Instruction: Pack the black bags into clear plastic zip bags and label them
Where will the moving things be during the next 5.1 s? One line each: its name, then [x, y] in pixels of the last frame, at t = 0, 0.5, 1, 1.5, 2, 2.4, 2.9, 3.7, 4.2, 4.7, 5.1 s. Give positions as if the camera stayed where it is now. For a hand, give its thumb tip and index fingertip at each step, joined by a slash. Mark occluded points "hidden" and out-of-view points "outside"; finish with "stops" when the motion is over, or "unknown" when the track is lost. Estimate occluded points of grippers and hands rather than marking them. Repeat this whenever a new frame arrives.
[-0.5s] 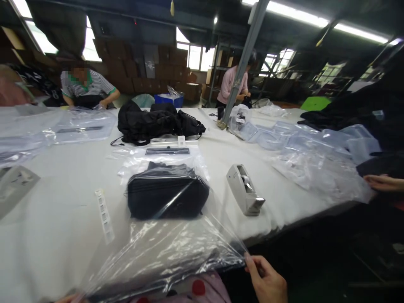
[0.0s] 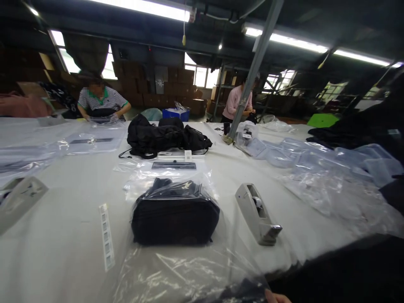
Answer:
black bag in clear plastic zip bag: [173, 233] [173, 234] [176, 220] [178, 216] [174, 228] [175, 230] [174, 221] [174, 218] stops

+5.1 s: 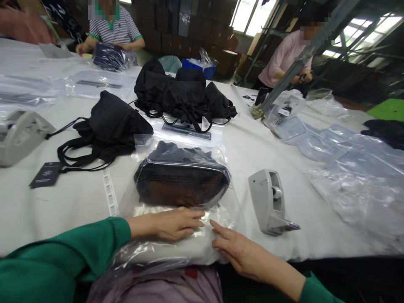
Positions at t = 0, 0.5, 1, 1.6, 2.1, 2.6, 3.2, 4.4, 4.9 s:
black bag in clear plastic zip bag: [182, 185] [182, 182] [181, 182] [184, 179] [188, 178] [190, 177] [190, 175] hidden hidden
left hand: [191, 232]/[202, 225] [126, 289]/[160, 221] [112, 217]/[113, 222] [136, 160]/[139, 165] [185, 184]/[183, 169] [186, 172]/[185, 162] [182, 166]/[184, 162] unknown
right hand: [223, 250]/[216, 253] [223, 217]/[216, 221] [232, 216]/[233, 227] [233, 176]/[230, 181] [236, 176]/[232, 177] [248, 210]/[244, 203] [275, 189]/[259, 185] [305, 221]/[294, 223] [299, 246]/[287, 248]

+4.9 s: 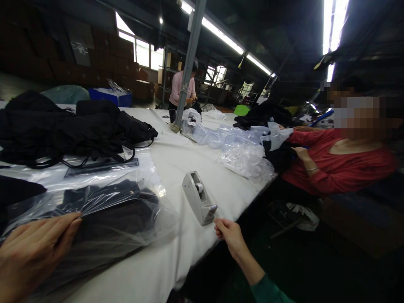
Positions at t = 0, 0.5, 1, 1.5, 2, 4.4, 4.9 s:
black bag in clear plastic zip bag: hidden [92, 228] [93, 227] [80, 228] [82, 223] [89, 227] [86, 230]
piece of clear tape: [213, 217] [217, 225] [130, 236] [111, 196] [113, 192] hidden hidden
right hand: [214, 218]/[212, 224] [218, 226]/[217, 230] [127, 249]/[140, 249] [119, 203]/[127, 200] [122, 203]/[125, 195] unknown

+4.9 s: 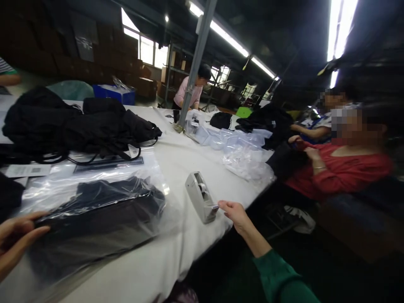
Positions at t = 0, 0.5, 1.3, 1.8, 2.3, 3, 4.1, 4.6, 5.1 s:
black bag in clear plastic zip bag: [94, 225] [94, 228] [64, 231] [66, 227] [55, 224] [88, 221] [77, 238] [45, 243] outside
piece of clear tape: [217, 205] [219, 226] [53, 211] [56, 207] [60, 206] hidden hidden hidden hidden
right hand: [225, 204]/[224, 202] [219, 220]/[221, 233] [64, 217]/[75, 210] [65, 212]/[71, 206] [64, 203]/[66, 196] [114, 205]/[114, 187] unknown

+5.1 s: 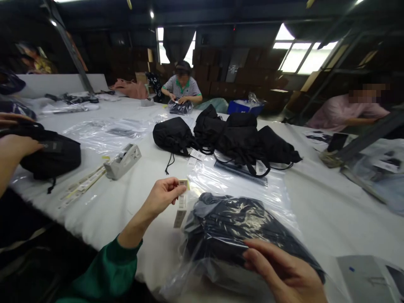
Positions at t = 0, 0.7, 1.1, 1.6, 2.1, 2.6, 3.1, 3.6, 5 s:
black bag in clear plastic zip bag: [243, 236] outside outside outside outside outside outside [279, 244] [262, 217]
label strip with yellow backing: [182, 203] [219, 261] [216, 260] [211, 278] [222, 280] [193, 219] [179, 212] [180, 193] [180, 193]
white barcode sticker: hidden hidden hidden hidden [245, 271] [263, 246] [267, 245] [274, 227] [244, 214]
left hand: [186, 187]/[181, 191] [231, 282]/[224, 290] [229, 277]/[225, 279] [232, 286]/[224, 295] [227, 261]/[197, 270] [186, 204]/[177, 217] [181, 196]/[174, 201] [254, 280]/[271, 252] [244, 247]/[260, 228]
right hand: [250, 253]/[244, 245] [245, 301]/[240, 297] [240, 292]/[234, 276] outside [253, 277]/[242, 269] [272, 256]/[260, 243] [274, 249]/[265, 244] [279, 226]/[269, 222] [243, 213]/[237, 208]

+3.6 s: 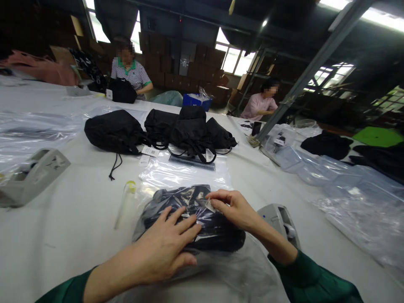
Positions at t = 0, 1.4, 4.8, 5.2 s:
black bag in clear plastic zip bag: [193, 223] [197, 198] hidden hidden
white barcode sticker: [208, 203] [191, 198] hidden hidden
black drawstring bag: [190, 136] [190, 136] [191, 145] [197, 217]
left hand: [192, 255]/[205, 225] [186, 229]/[199, 207] [187, 116]/[185, 122] [161, 187]/[162, 180]
right hand: [211, 201]/[205, 200] [189, 197]/[185, 194] [220, 215]/[227, 202] [233, 256]/[235, 226]

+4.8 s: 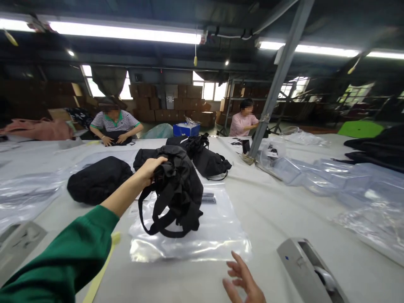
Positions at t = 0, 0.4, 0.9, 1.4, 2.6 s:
black drawstring bag: [175, 189] [186, 292] outside outside outside
left hand: [167, 159]/[166, 164] [137, 266]/[139, 255] outside outside outside/[215, 272]
right hand: [226, 281]/[231, 252] outside/[247, 302] outside outside [231, 277]/[221, 275]

